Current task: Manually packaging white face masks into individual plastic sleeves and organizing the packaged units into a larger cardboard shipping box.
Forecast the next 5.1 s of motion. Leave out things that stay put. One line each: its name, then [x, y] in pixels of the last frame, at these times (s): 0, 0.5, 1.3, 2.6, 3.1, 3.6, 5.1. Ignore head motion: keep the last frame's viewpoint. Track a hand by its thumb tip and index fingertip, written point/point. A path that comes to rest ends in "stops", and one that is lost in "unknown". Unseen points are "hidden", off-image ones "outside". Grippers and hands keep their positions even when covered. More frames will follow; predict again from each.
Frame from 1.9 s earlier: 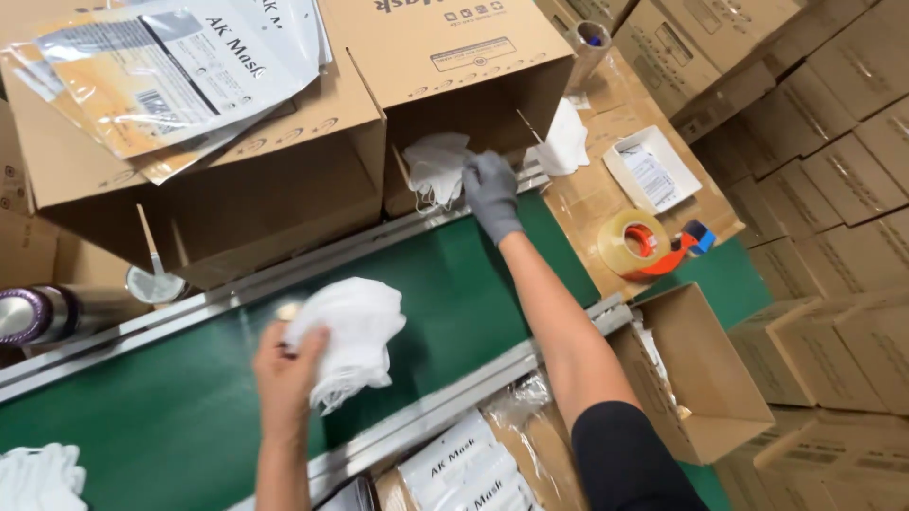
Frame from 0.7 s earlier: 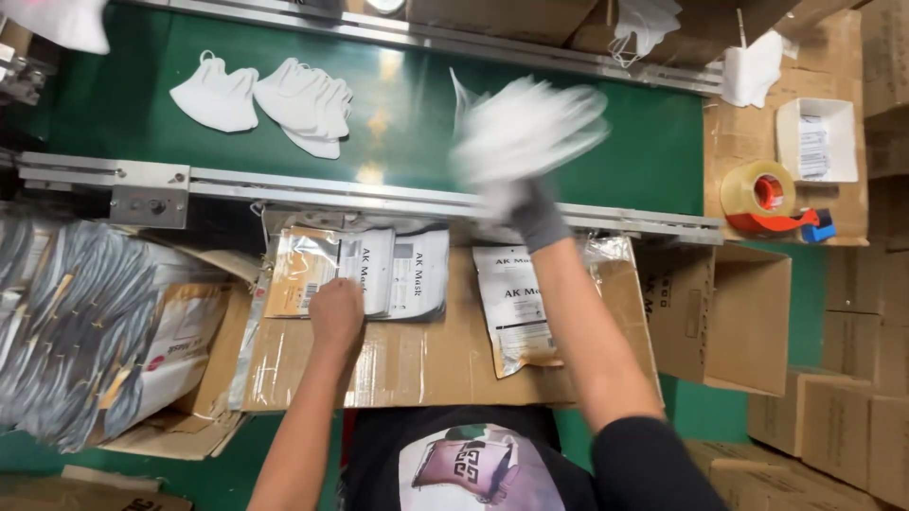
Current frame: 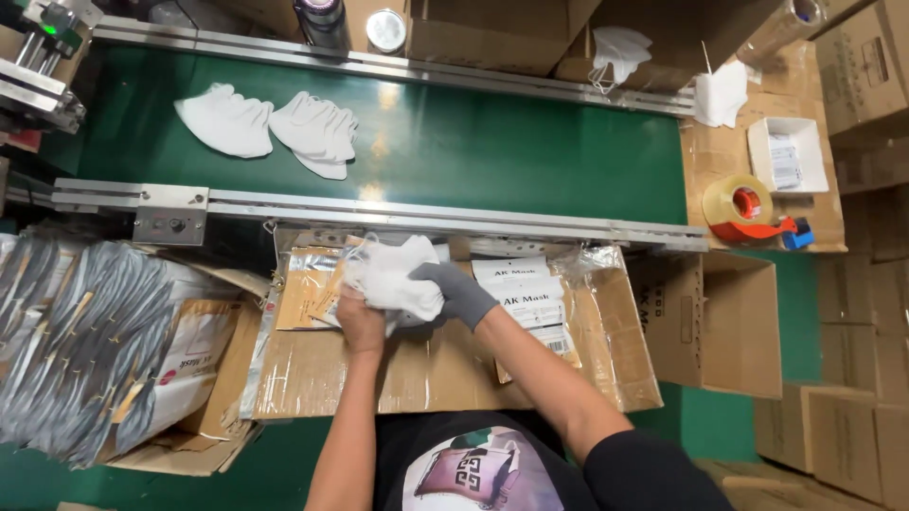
stack of white face masks: [395, 274] [418, 254] hidden hidden hidden hidden hidden
white and orange AK Mask sleeve: [345, 291] [368, 229] [353, 241] [368, 289] [511, 290] [505, 270] [505, 270]
stack of white face masks: [315, 132] [315, 132] [315, 132] [315, 132] [315, 132] [442, 130] [445, 172]
left hand: [382, 289]/[374, 276] [419, 254]/[413, 249] [380, 266]/[388, 242] [326, 243]/[328, 250] [389, 269]/[389, 267] [364, 169]/[362, 168] [420, 224]/[389, 191]
right hand: [412, 270]/[401, 269] [416, 257]/[416, 236] [392, 251]/[385, 233] [446, 334]/[450, 338] [520, 279]/[542, 256] [434, 151]/[461, 150] [452, 189]/[452, 177]

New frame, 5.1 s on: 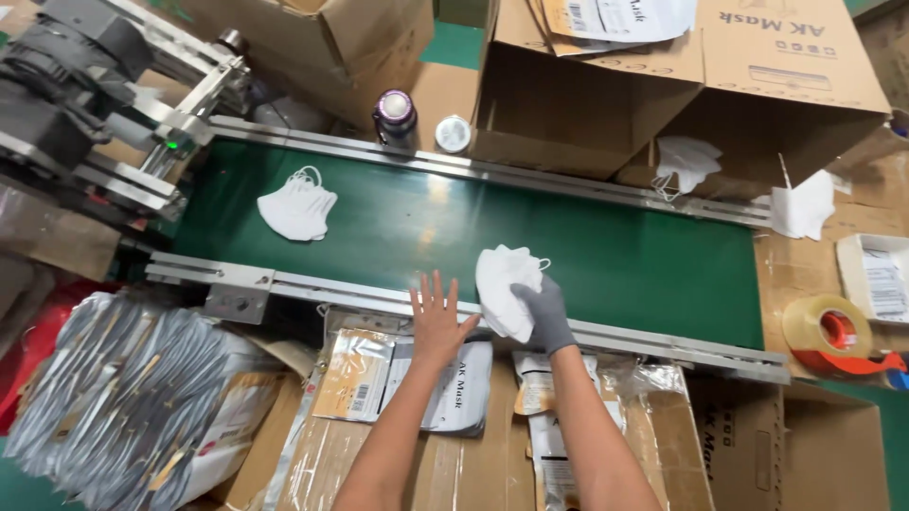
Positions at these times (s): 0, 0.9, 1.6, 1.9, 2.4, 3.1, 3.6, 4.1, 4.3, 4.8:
stack of white face masks: [508, 290] [442, 223] [460, 251] [469, 269] [427, 335] [515, 382] [464, 395] [439, 401] [459, 415] [474, 461]
white and orange AK Mask sleeve: [402, 380] [402, 380] [402, 380] [402, 380] [402, 380] [403, 384] [394, 374] [396, 382] [401, 376] [415, 318]
left hand: [477, 317]/[451, 281] [447, 262]/[427, 247] [450, 288]/[412, 235] [463, 293]/[449, 247] [405, 302]/[403, 295] [416, 387]/[408, 382] [431, 369]/[429, 367] [434, 386]/[429, 376] [420, 369]/[418, 367] [423, 361]/[422, 351]
right hand: [514, 287]/[515, 273] [467, 251]/[468, 236] [462, 285]/[476, 246] [461, 289]/[473, 239] [511, 301]/[510, 268] [500, 335]/[510, 307] [475, 345]/[468, 330] [452, 360]/[440, 354] [457, 358]/[471, 340] [466, 385]/[460, 347]

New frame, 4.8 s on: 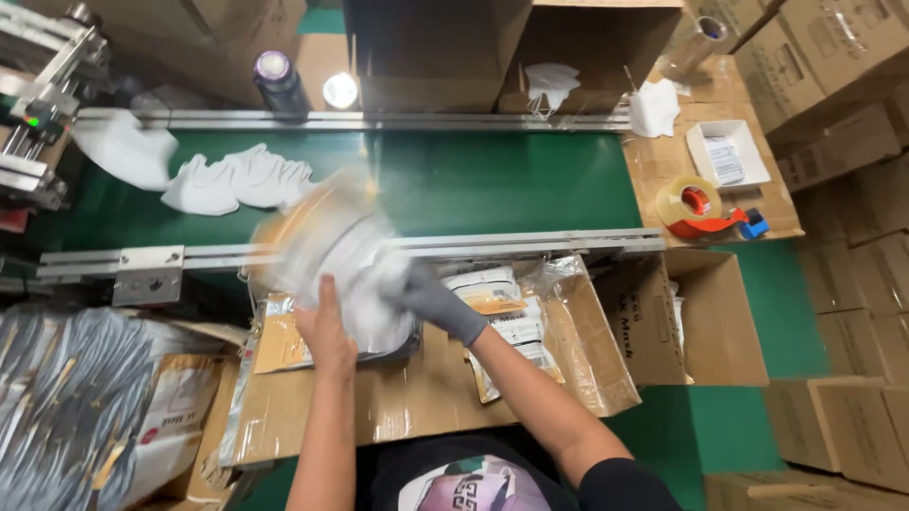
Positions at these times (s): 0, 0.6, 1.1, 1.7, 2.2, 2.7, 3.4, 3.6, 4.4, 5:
white and orange AK Mask sleeve: [330, 248] [373, 298] [391, 300] [465, 281] [494, 317] stops
stack of white face masks: [270, 177] [270, 177] [270, 177] [270, 177] [270, 177] [270, 177] [344, 18] [338, 45] [342, 39] [375, 116]
left hand: [342, 278]/[341, 273] [360, 269]/[360, 264] [374, 265]/[369, 268] [362, 257]/[369, 264] [384, 268]/[380, 258] [271, 204]/[263, 203] [363, 197]/[339, 181] [383, 210]/[367, 197] [328, 184]/[319, 182] [353, 200]/[350, 196]
right hand: [388, 294]/[378, 266] [385, 283]/[381, 275] [380, 273]/[390, 275] [490, 285]/[492, 266] [471, 270]/[482, 253] [401, 188]/[413, 212] [419, 166]/[428, 160] [390, 176]/[413, 158] [397, 176]/[405, 165] [418, 215]/[412, 196]

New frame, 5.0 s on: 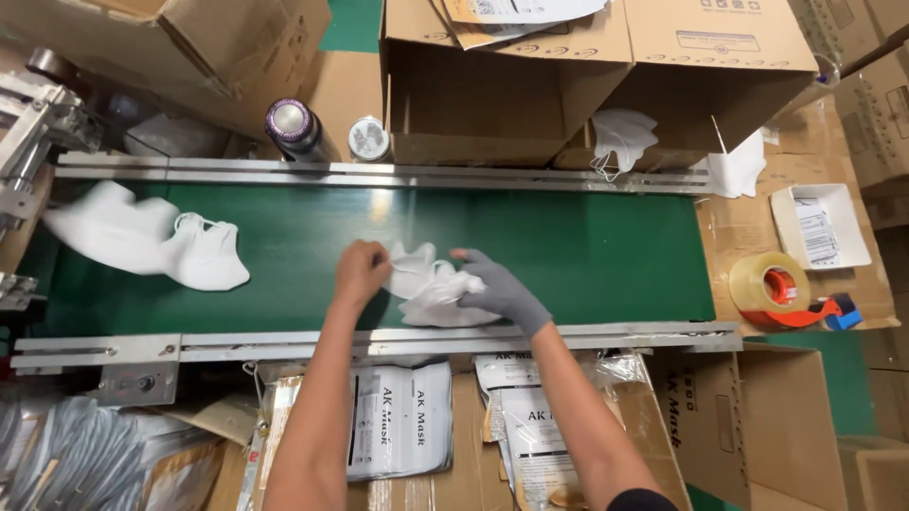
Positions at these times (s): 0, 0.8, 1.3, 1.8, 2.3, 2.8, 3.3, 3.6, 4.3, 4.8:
stack of white face masks: [438, 288] [485, 268] [373, 278] [380, 307] [489, 265] [399, 403] [423, 452] outside hidden hidden
white and orange AK Mask sleeve: [362, 422] [362, 422] [362, 422] [362, 422] [359, 413] [354, 408] [373, 413] [363, 385] [427, 407] [443, 471]
left hand: [385, 266]/[382, 261] [264, 257]/[241, 258] [380, 311]/[351, 265] [395, 326]/[359, 268] [369, 416]/[366, 413] [382, 398]/[378, 388] [404, 395]/[400, 396] [392, 406]/[384, 378] [425, 425]/[434, 420] [396, 408]/[394, 404]
right hand: [463, 302]/[456, 279] [497, 265]/[507, 228] [391, 285]/[391, 237] [401, 312]/[407, 269] [451, 276]/[441, 260] [419, 378]/[412, 364] [411, 394]/[422, 356] [432, 405]/[421, 375] [441, 393]/[437, 367] [434, 426]/[438, 407]

